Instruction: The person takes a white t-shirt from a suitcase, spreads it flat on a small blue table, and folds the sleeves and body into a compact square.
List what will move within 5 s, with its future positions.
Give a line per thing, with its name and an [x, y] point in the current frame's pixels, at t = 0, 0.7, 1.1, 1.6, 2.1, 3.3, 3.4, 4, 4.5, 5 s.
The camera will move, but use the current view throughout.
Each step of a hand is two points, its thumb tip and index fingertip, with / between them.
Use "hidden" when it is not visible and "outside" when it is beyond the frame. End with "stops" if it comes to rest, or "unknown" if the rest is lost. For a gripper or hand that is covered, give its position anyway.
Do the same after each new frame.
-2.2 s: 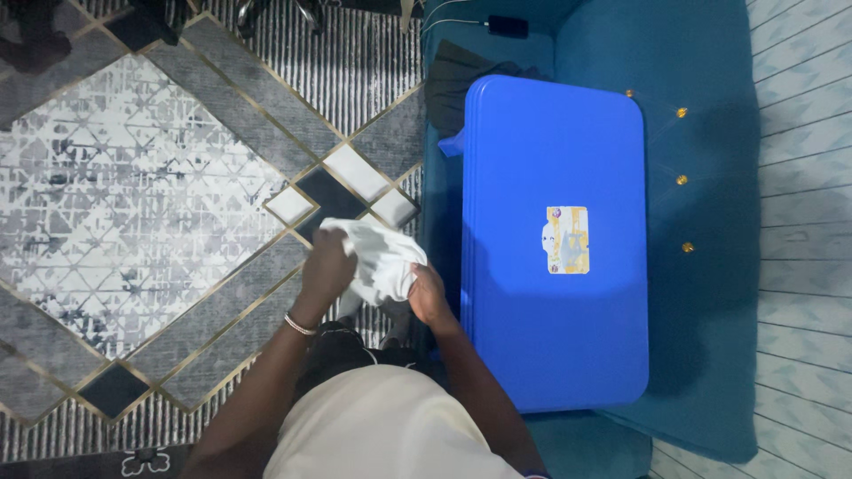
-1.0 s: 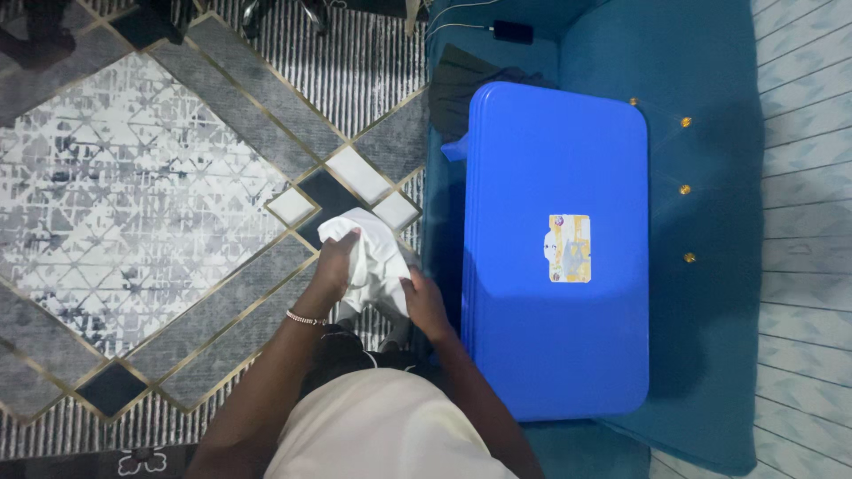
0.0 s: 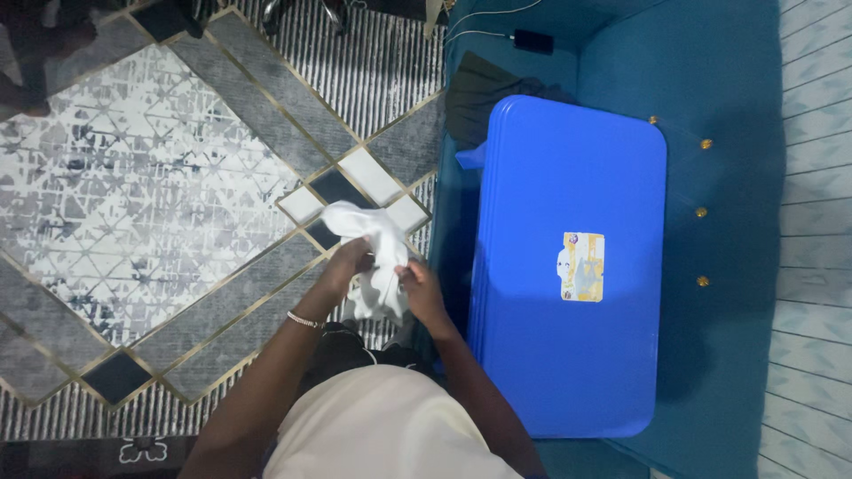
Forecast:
white t-shirt: [377, 250] [401, 245] [401, 246] [395, 265] [391, 255] [387, 268] [387, 267] [381, 256] [367, 258] [366, 262]
left hand: [366, 240]/[378, 244] [400, 266]/[396, 256] [401, 245]/[406, 247] [395, 236]/[393, 251] [364, 220]/[375, 226] [377, 253]/[383, 248] [371, 251]/[378, 244] [321, 247]/[329, 233] [251, 237]/[254, 231] [244, 261]/[247, 242]
right hand: [395, 270]/[396, 274] [434, 246]/[435, 247] [404, 270]/[408, 245] [415, 261]/[415, 258] [423, 257]/[422, 255] [400, 249]/[401, 242] [405, 256]/[405, 246] [437, 247]/[437, 234] [459, 246]/[453, 240] [486, 260]/[484, 242]

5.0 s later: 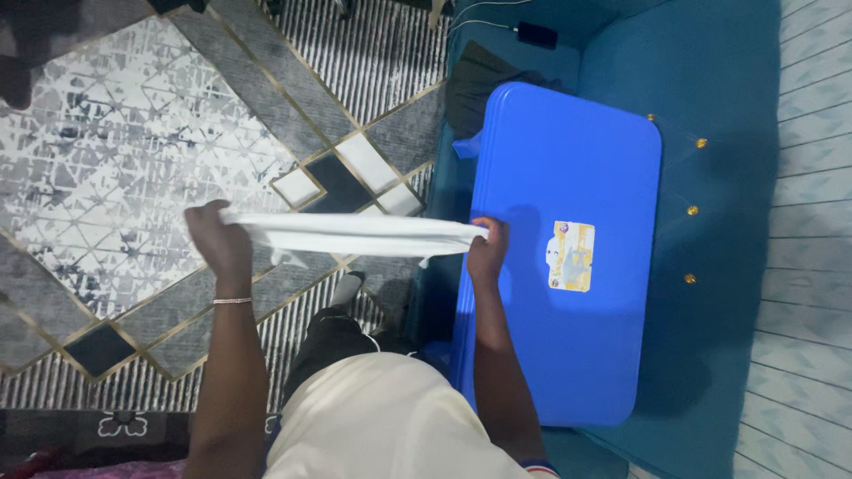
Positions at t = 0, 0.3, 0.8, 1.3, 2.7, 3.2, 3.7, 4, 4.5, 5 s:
white t-shirt: [354, 236] [359, 239] [351, 204] [353, 162] [581, 160] [574, 178] [566, 198] [565, 210] [558, 237] [568, 241]
left hand: [230, 227]/[234, 207] [235, 230]/[237, 212] [221, 190]/[226, 175] [237, 145]/[240, 129] [502, 181]/[514, 165] [494, 236]/[503, 224] [473, 275]/[480, 276] [472, 313]/[480, 314] [467, 357]/[473, 363] [481, 362]/[484, 362]
right hand: [475, 242]/[474, 223] [485, 238]/[482, 222] [477, 200]/[476, 186] [476, 148]/[469, 135] [688, 234]/[689, 224] [657, 282]/[656, 272] [643, 311]/[649, 303] [642, 331]/[645, 324] [637, 363]/[635, 359] [595, 353]/[610, 350]

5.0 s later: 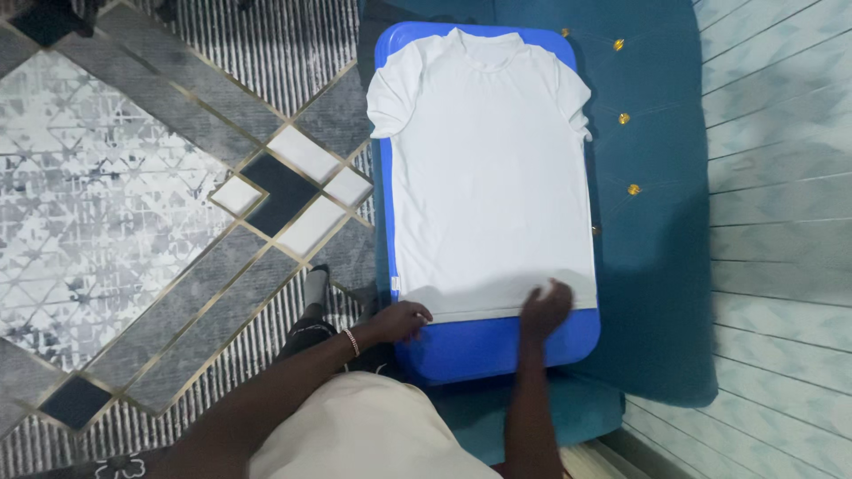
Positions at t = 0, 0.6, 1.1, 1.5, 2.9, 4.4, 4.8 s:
left hand: [422, 322]/[427, 322] [411, 319]/[418, 324] [360, 262]/[366, 263] [343, 199]/[354, 204] [379, 109]/[381, 112] [404, 76]/[425, 59] [401, 54]/[405, 52]
right hand: [540, 287]/[555, 280] [471, 279]/[495, 266] [390, 286]/[413, 259] [391, 258]/[406, 243] [360, 159]/[366, 150] [399, 148]/[422, 159] [397, 154]/[401, 155]

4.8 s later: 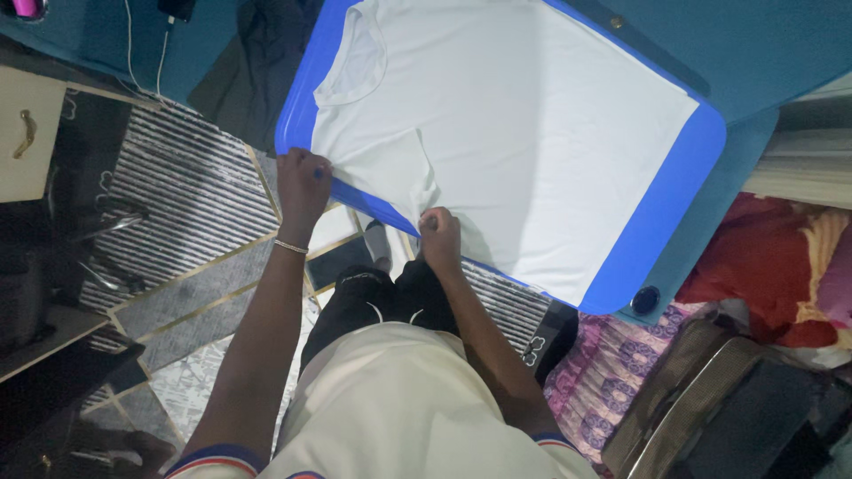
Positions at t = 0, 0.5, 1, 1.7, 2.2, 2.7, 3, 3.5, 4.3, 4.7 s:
white t-shirt: [503, 140] [502, 138] [502, 135] [505, 113] [494, 116] [494, 129] [484, 131] [500, 133] [483, 133] [483, 133]
left hand: [325, 170]/[324, 166] [327, 172]/[323, 167] [338, 172]/[339, 161] [447, 3]/outside outside [447, 38]/[455, 31] [461, 32]/[453, 10] [446, 40]/[446, 35] [423, 33]/[408, 2] [430, 29]/outside
right hand: [421, 223]/[424, 219] [417, 219]/[436, 200] [422, 222]/[442, 201] outside outside [529, 35]/[524, 18] [501, 46]/[503, 28] [504, 35]/[508, 34] [488, 59]/[505, 20] [545, 76]/[569, 45]

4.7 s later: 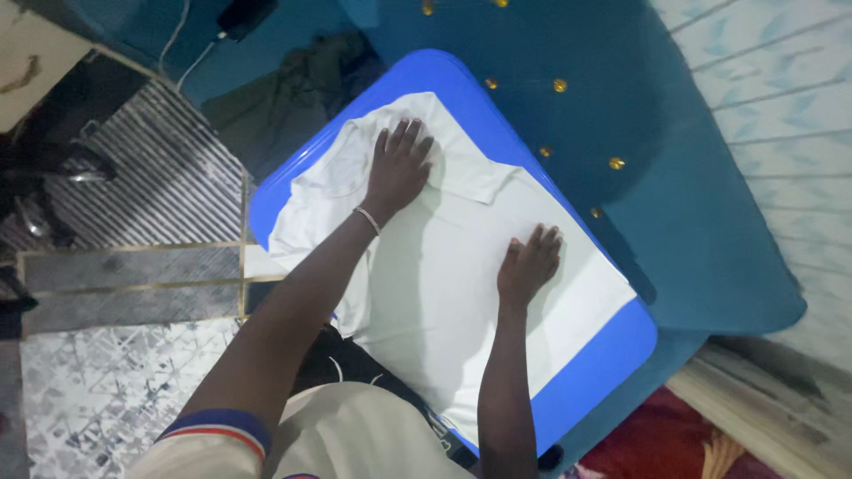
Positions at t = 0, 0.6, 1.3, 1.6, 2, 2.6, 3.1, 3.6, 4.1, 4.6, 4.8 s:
white t-shirt: [450, 259] [446, 264] [448, 265] [433, 282] [423, 290] [419, 287] [421, 290] [424, 294] [422, 297] stops
left hand: [427, 167]/[427, 139] [424, 109]/[441, 91] [421, 105]/[427, 102] [374, 143]/[371, 138] [352, 178]/[339, 168] [334, 191]/[331, 181] [334, 187]/[319, 171] [351, 200]/[340, 190] [347, 198]/[336, 187] [325, 219]/[315, 210] [297, 261]/[296, 252]
right hand: [514, 241]/[541, 226] [614, 285]/[629, 268] [632, 298]/[630, 300] [615, 358]/[609, 351] [573, 383]/[583, 381] [533, 386]/[549, 386] [534, 394]/[549, 399] [403, 283]/[404, 272] [408, 278]/[409, 274] [419, 338]/[421, 329] [451, 406]/[460, 400]

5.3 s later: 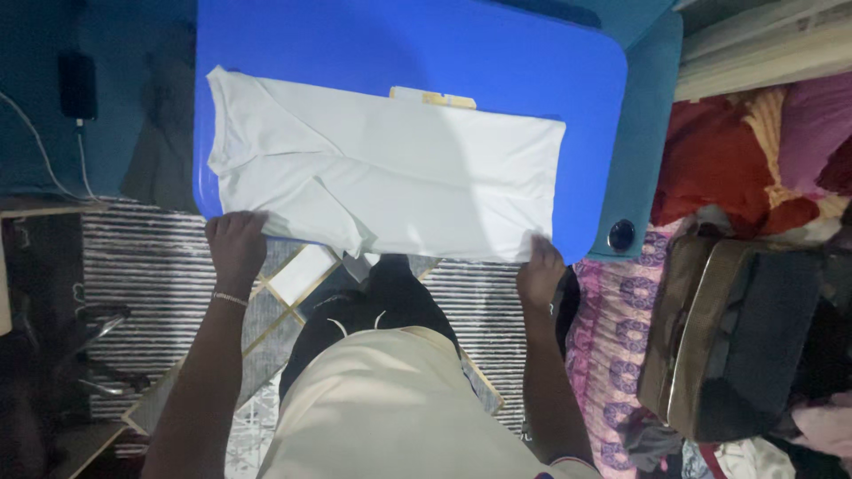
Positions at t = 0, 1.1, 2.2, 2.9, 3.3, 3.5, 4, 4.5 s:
white t-shirt: [386, 173] [399, 139] [387, 173] [378, 174] [386, 179] [395, 185] [428, 173] [449, 176]
left hand: [256, 228]/[263, 216] [230, 91]/[231, 88] [304, 172]/[276, 139] [251, 175]/[214, 178] [256, 180]/[245, 180] [254, 180]/[246, 176] [408, 227]/[402, 221] [418, 206]/[410, 183]
right hand: [532, 259]/[535, 235] [563, 171]/[567, 171] [515, 177]/[536, 153] [385, 216]/[391, 186] [340, 216]/[340, 189] [305, 195]/[309, 176] [391, 169]/[392, 148] [489, 170]/[491, 145]

